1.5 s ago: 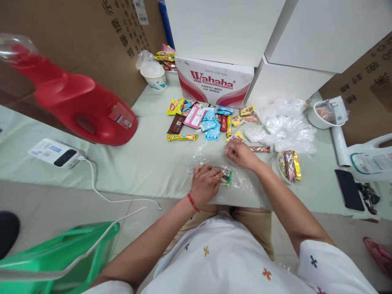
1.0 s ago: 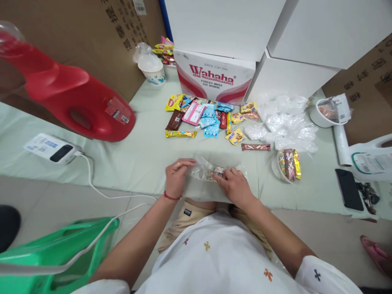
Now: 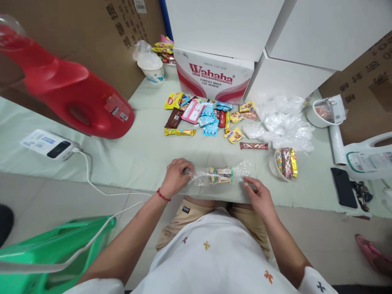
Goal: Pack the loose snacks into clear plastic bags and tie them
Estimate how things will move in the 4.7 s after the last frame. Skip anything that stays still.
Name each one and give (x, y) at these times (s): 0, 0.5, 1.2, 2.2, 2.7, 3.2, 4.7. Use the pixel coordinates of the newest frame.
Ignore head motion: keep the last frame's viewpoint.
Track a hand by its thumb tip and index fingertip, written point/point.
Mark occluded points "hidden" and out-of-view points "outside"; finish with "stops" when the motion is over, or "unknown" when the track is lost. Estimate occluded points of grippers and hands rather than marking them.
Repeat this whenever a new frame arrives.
small green and yellow snack bundle: (221, 175) (216, 177) (222, 174) (220, 170) (239, 181) (307, 165) hidden
clear plastic wrap sheet: (218, 174) (210, 177) (226, 174) (220, 170) (239, 181) (307, 165) hidden
clear plastic tub of snacks: (284, 164) (284, 164) (284, 164) (284, 164) (284, 164) (284, 164) (319, 162)
left hand: (192, 173)/(193, 173) (183, 170)/(185, 170) (216, 171)/(225, 169) (213, 173)/(207, 167) (238, 203)/(238, 183) (215, 187)/(214, 171) (217, 195)/(226, 193)
right hand: (246, 185)/(243, 181) (221, 183)/(214, 174) (234, 182)/(227, 170) (228, 170)/(223, 170) (240, 182)/(236, 178) (316, 172)/(311, 161) (309, 171)/(308, 161)

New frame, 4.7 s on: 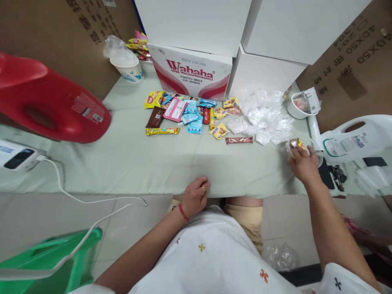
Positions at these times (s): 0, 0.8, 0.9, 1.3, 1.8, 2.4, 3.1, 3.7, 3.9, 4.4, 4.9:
clear plastic wrap sheet: (236, 126) (236, 126) (236, 126) (218, 138) (234, 165) (231, 157) (228, 161) (230, 166) (227, 164) (227, 159) (228, 157)
small crumpled plastic piece: hidden hidden hidden (216, 140) (192, 148) (197, 142) stops
left hand: (204, 191)/(213, 188) (206, 175)/(210, 173) (208, 172)/(212, 171) (208, 158)/(204, 152) (203, 148)/(197, 146) (225, 158)/(220, 154) (226, 162)/(219, 168) (205, 165)/(199, 164) (200, 154)/(194, 145) (220, 158)/(219, 162) (195, 146)/(190, 152)
right hand: (291, 160)/(290, 150) (242, 127)/(246, 118) (237, 127)/(239, 116) (227, 134)/(226, 136) (250, 153)/(249, 151) (244, 160)/(244, 166) (236, 169)/(237, 160) (255, 161)/(254, 164) (253, 162)/(252, 165) (249, 158)/(244, 155) (258, 158)/(258, 162)

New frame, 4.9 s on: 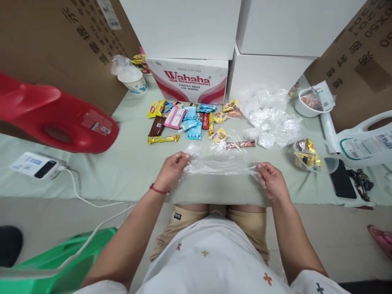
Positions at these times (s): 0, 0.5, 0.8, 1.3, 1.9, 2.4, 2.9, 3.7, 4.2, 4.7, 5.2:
clear plastic wrap sheet: (222, 165) (223, 173) (222, 172) (221, 178) (234, 180) (225, 177) stops
long brown snack bar: (241, 145) (241, 145) (241, 145) (241, 145) (241, 145) (240, 139) (238, 137) (217, 129) (229, 116) (246, 98) (220, 169)
long yellow snack bar: (164, 139) (164, 139) (164, 139) (164, 139) (164, 139) (164, 139) (161, 143) (218, 108) (208, 119) (255, 92) (219, 175)
long yellow snack bar: (211, 124) (211, 124) (211, 124) (211, 124) (211, 124) (211, 124) (211, 124) (211, 124) (228, 113) (253, 97) (221, 165)
left hand: (190, 154)/(185, 160) (218, 177)/(229, 178) (221, 191)/(225, 193) (183, 213)/(189, 207) (205, 189)/(209, 177) (201, 188)/(205, 174) stops
right hand: (256, 164)/(258, 168) (252, 177)/(250, 180) (241, 172)/(249, 159) (256, 164)/(254, 165) (273, 172)/(274, 167) (232, 148)/(231, 145) (169, 142)/(171, 140) (213, 115)/(221, 119) (215, 129)/(220, 122) (237, 110)/(238, 109) (227, 179)/(224, 164)

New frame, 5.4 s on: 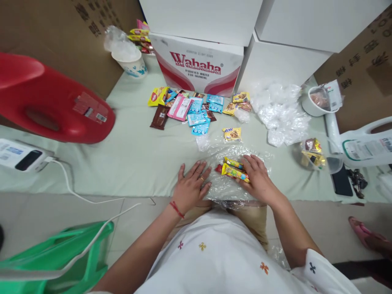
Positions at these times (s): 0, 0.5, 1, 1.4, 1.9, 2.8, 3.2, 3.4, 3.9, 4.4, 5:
clear plastic wrap sheet: (236, 173) (236, 173) (232, 173) (236, 163) (235, 161) (230, 166) (232, 168) (231, 168) (229, 171) (236, 172) (237, 172)
long yellow snack bar: (235, 172) (227, 172) (230, 178) (234, 176) (231, 179) (230, 175) (228, 174) (227, 175) (227, 179) (229, 179) (233, 179)
left hand: (209, 183)/(213, 169) (208, 183)/(212, 168) (199, 196)/(207, 190) (211, 158)/(210, 160) (218, 159)/(224, 157) (208, 157)/(210, 154) (227, 150)/(211, 137) (219, 156)/(217, 155) (200, 153)/(200, 154) (225, 167)/(224, 169) (225, 167)/(217, 158)
right hand: (237, 177)/(238, 159) (230, 177)/(230, 161) (251, 203)/(242, 199) (264, 172)/(259, 173) (243, 150)/(243, 141) (246, 177)/(228, 173) (242, 181)/(230, 173) (246, 183)/(231, 174) (247, 187)/(232, 176) (246, 186)/(231, 176) (261, 177)/(253, 168)

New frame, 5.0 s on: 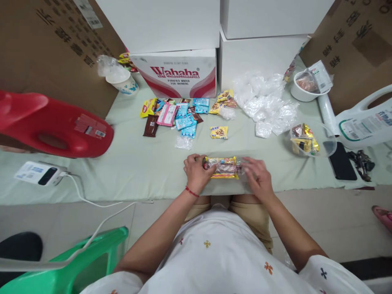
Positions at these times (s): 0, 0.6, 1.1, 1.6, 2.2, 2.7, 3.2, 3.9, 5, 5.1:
clear plastic wrap sheet: (225, 167) (223, 170) (222, 163) (227, 168) (236, 169) (319, 134) (313, 137) stops
long brown snack bar: (222, 168) (223, 170) (222, 163) (227, 168) (236, 169) (319, 134) (313, 137) stops
long yellow snack bar: (222, 176) (223, 177) (220, 163) (220, 167) (229, 169) (315, 138) (310, 139) stops
long yellow snack bar: (222, 161) (222, 162) (227, 164) (234, 167) (243, 167) (325, 128) (317, 137) stops
crumpled clear plastic sheet: hidden hidden hidden hidden (264, 129) (264, 129) (264, 129) (268, 127) (223, 135) (226, 134)
left hand: (214, 165)/(206, 157) (215, 168)/(209, 163) (222, 171)/(219, 175) (224, 184)/(225, 176) (232, 175)/(227, 168) (214, 178)/(208, 169) (211, 183)/(212, 177) (212, 150)/(214, 149) (209, 138)/(205, 140) (209, 138)/(205, 139)
right hand: (245, 170)/(238, 162) (236, 163)/(236, 167) (230, 166)/(223, 165) (232, 168)/(231, 166) (239, 173)/(239, 164) (328, 132)/(327, 133) (333, 133)/(334, 130) (260, 135)/(258, 132) (236, 136)/(238, 137) (238, 135)/(240, 136)

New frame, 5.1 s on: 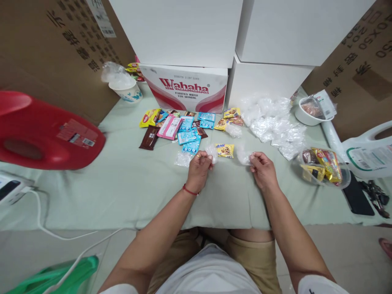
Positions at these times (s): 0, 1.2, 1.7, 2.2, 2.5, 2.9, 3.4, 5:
crumpled clear plastic sheet: (235, 154) (220, 160) (219, 162) (227, 167) (223, 172) (225, 174) (220, 173) (235, 186)
left hand: (217, 158)/(211, 157) (221, 171)/(215, 165) (217, 168)/(209, 162) (218, 170)/(213, 168) (222, 179)/(216, 176) (218, 165)/(214, 167) (213, 162)/(211, 164) (224, 202)/(215, 204)
right hand: (249, 157)/(250, 157) (228, 170)/(227, 172) (230, 170)/(229, 172) (242, 162)/(244, 165) (229, 164)/(229, 163) (235, 161)/(236, 166) (236, 170)/(241, 160) (274, 176)/(261, 178)

